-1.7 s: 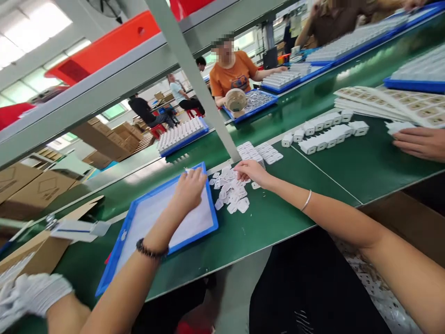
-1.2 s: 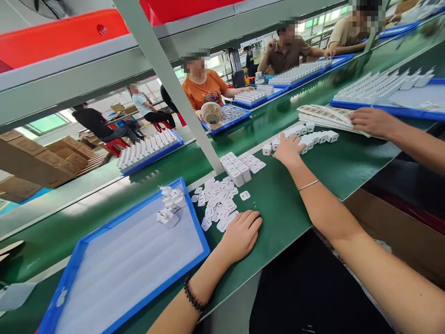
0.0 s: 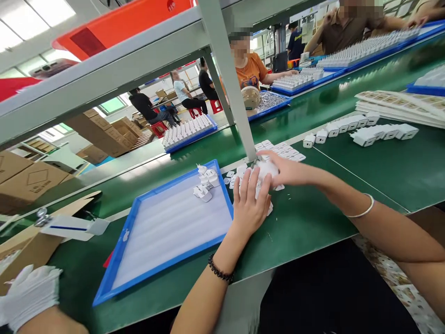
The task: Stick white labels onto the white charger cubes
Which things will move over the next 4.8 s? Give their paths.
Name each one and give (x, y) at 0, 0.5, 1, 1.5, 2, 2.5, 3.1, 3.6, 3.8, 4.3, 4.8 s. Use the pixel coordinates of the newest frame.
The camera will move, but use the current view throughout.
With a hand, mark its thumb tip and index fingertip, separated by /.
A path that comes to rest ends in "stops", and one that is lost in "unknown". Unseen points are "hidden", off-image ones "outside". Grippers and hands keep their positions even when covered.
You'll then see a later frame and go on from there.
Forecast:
pair of white chargers: (263, 173) (261, 193) (243, 185) (239, 184) (239, 186) (240, 192) (245, 192) (247, 194) (250, 192) (252, 192) (253, 194)
white label: (280, 186) (280, 186) (280, 186) (278, 186) (280, 187) (261, 174) (256, 186) stops
left hand: (266, 196)/(271, 176) (261, 199)/(262, 190) (251, 184)/(248, 181) (241, 182)/(243, 179) (262, 196)/(252, 182) (261, 196)/(252, 184) (262, 197)/(255, 182) (263, 197)/(258, 183) (268, 199)/(256, 182) (265, 196)/(254, 186) (267, 200)/(256, 187)
right hand: (266, 184)/(259, 153) (273, 207)/(249, 174) (287, 182)/(276, 176) (282, 188)/(277, 183) (282, 192)/(283, 186) (259, 183)/(266, 182) (258, 190)/(255, 183) (258, 192)/(255, 186) (259, 190)/(256, 184) (258, 190)/(255, 181) (258, 193)/(258, 180)

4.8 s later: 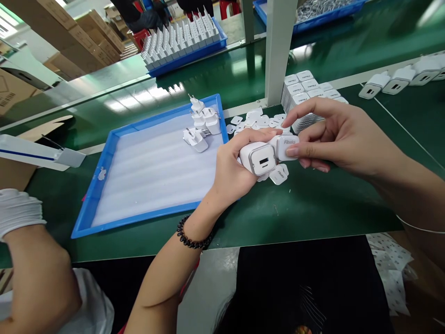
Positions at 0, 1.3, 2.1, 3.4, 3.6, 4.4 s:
pair of white chargers: (271, 155) (271, 158) (267, 153) (259, 142) (267, 148) (267, 152)
white label: (288, 148) (289, 155) (285, 148) (270, 136) (277, 138) (277, 138)
white label: hidden hidden hidden (291, 131) (290, 141) (270, 157)
left hand: (294, 170)/(278, 145) (294, 179)/(279, 150) (293, 168)/(274, 146) (269, 152)/(261, 133) (269, 154)/(271, 132) (270, 155)/(275, 135)
right hand: (283, 156)/(285, 133) (289, 146)/(281, 147) (281, 132)/(283, 144) (287, 134)/(295, 130) (282, 146)/(291, 149) (272, 161)/(286, 169)

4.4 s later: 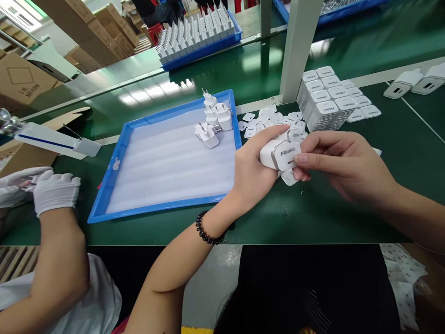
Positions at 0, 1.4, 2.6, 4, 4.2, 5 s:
pair of white chargers: (282, 149) (284, 154) (288, 166) (281, 151) (234, 139) (197, 149)
white label: (296, 135) (301, 140) hidden (294, 150) hidden hidden
white label: (288, 155) (289, 164) (295, 167) (276, 151) hidden hidden
left hand: (284, 154)/(293, 133) (289, 153)/(296, 137) (297, 168)/(297, 171) (284, 163)/(289, 139) (223, 143)/(244, 131) (271, 151)/(278, 138)
right hand: (291, 159)/(304, 169) (284, 163)/(312, 176) (281, 178)/(266, 165) (302, 116)/(290, 128) (306, 113)/(297, 121) (407, 23)/(382, 44)

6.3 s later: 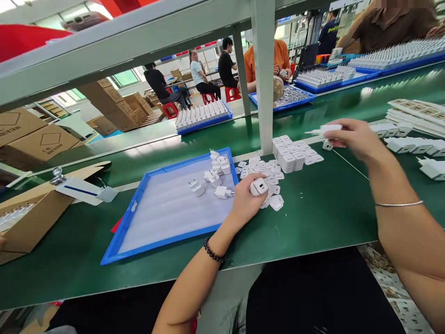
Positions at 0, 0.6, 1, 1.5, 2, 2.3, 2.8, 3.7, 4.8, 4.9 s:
white charger cube: (259, 187) (251, 183) (244, 179) (251, 183) (255, 185) (254, 186) (253, 185) (262, 190) stops
white charger cube: (330, 132) (260, 174) (254, 172) (262, 177) (264, 179) (264, 179) (261, 178) (274, 185) stops
white label: (277, 202) (277, 202) (277, 203) (278, 173) (277, 176) (276, 177) (274, 180) (278, 186) stops
white label: hidden hidden hidden (275, 195) (276, 198) (276, 199) (276, 176) (280, 175) stops
left hand: (269, 189)/(266, 179) (265, 184)/(259, 169) (265, 182)/(255, 168) (271, 189)/(263, 173) (272, 191)/(266, 175) (273, 191)/(266, 175) (272, 190)/(264, 173) (283, 200)/(279, 179) stops
right hand: (322, 140)/(322, 136) (272, 184)/(264, 179) (278, 211)/(277, 201) (274, 175)/(279, 178) (273, 199)/(277, 196) (273, 200)/(278, 195) (271, 181)/(275, 180) (278, 177)/(278, 172) (278, 180)/(278, 174) (277, 180)/(277, 174)

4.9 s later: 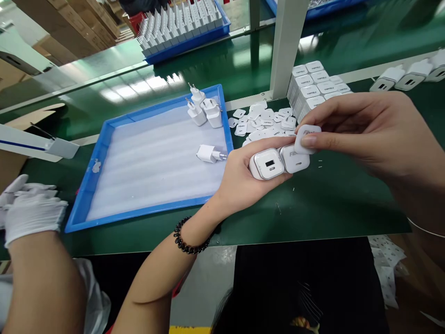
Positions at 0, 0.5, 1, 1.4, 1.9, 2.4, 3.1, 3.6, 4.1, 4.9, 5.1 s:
white label: (307, 139) (310, 137) (308, 138) (306, 139) (305, 140) (304, 141) (303, 141) (310, 130) (315, 120) (281, 160) (279, 162)
left hand: (299, 179)/(303, 144) (302, 181)/(303, 145) (302, 181)/(300, 144) (302, 177)/(300, 146) (298, 173)/(298, 147) (300, 173)/(299, 148) (299, 173)/(298, 149) (300, 175)/(297, 146) (306, 180)/(310, 154) (294, 166)/(293, 147) (293, 166)/(295, 152)
right hand: (295, 143)/(300, 131) (298, 142)/(302, 133) (297, 142)/(301, 134) (296, 142)/(300, 135) (296, 143)/(299, 137) (295, 144)/(301, 137) (294, 143)/(299, 137) (301, 133)/(309, 133) (303, 124)/(312, 128) (281, 161)/(278, 154) (278, 162)/(275, 154)

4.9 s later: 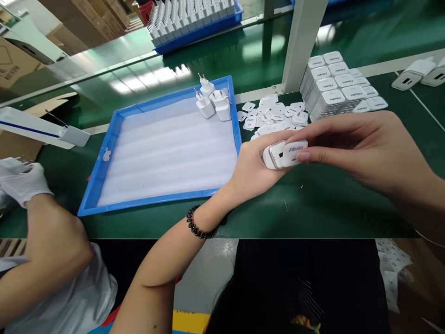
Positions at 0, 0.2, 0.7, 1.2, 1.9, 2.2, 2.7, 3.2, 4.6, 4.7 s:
white charger cube: (277, 156) (277, 156) (277, 157) (278, 158) (279, 160) (280, 160) (282, 162) (283, 163) (284, 167) (285, 169)
white label: (295, 153) (292, 156) (290, 156) (291, 156) (289, 158) (289, 158) (290, 161) (291, 162) (289, 166) (291, 168)
left hand: (306, 162)/(306, 142) (304, 162)/(307, 147) (302, 162)/(306, 151) (302, 163)/(305, 151) (298, 160)/(302, 158) (297, 159)/(304, 155) (298, 161)/(303, 154) (296, 161)/(304, 157) (304, 167)/(314, 155) (308, 168)/(319, 156)
right hand: (294, 154)/(292, 147) (290, 156)/(289, 147) (289, 157)/(286, 150) (289, 156)/(285, 149) (290, 158)/(291, 154) (291, 159)/(298, 157) (289, 165)/(307, 144) (289, 165)/(304, 152) (288, 167)/(288, 142) (286, 171)/(280, 136)

